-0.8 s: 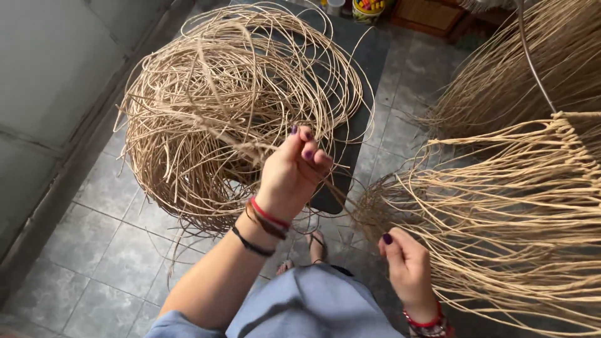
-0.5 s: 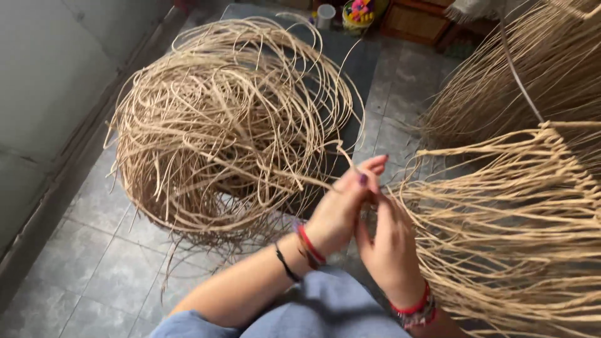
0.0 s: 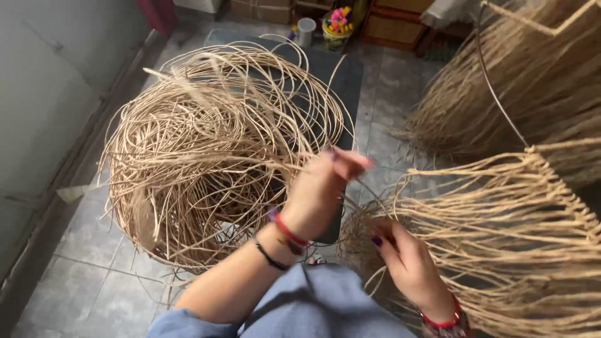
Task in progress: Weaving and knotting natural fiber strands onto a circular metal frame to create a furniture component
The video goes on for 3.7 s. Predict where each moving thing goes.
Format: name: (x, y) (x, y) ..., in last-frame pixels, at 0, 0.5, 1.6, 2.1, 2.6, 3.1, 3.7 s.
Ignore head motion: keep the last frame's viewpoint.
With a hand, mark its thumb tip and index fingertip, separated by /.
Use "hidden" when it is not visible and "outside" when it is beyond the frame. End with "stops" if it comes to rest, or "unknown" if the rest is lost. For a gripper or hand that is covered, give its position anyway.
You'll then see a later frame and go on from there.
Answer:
tan fiber strand: (357, 202) (363, 209) (370, 239) (373, 248) (407, 314) outside outside
left hand: (334, 157)/(348, 182) (352, 180)/(362, 195) (363, 201)/(380, 207) (377, 265)/(410, 248) (380, 275)/(417, 275) (429, 336)/outside outside
right hand: (384, 237)/(373, 229) (382, 245)/(376, 231) (389, 272)/(373, 278) (378, 299)/(361, 299) outside outside outside

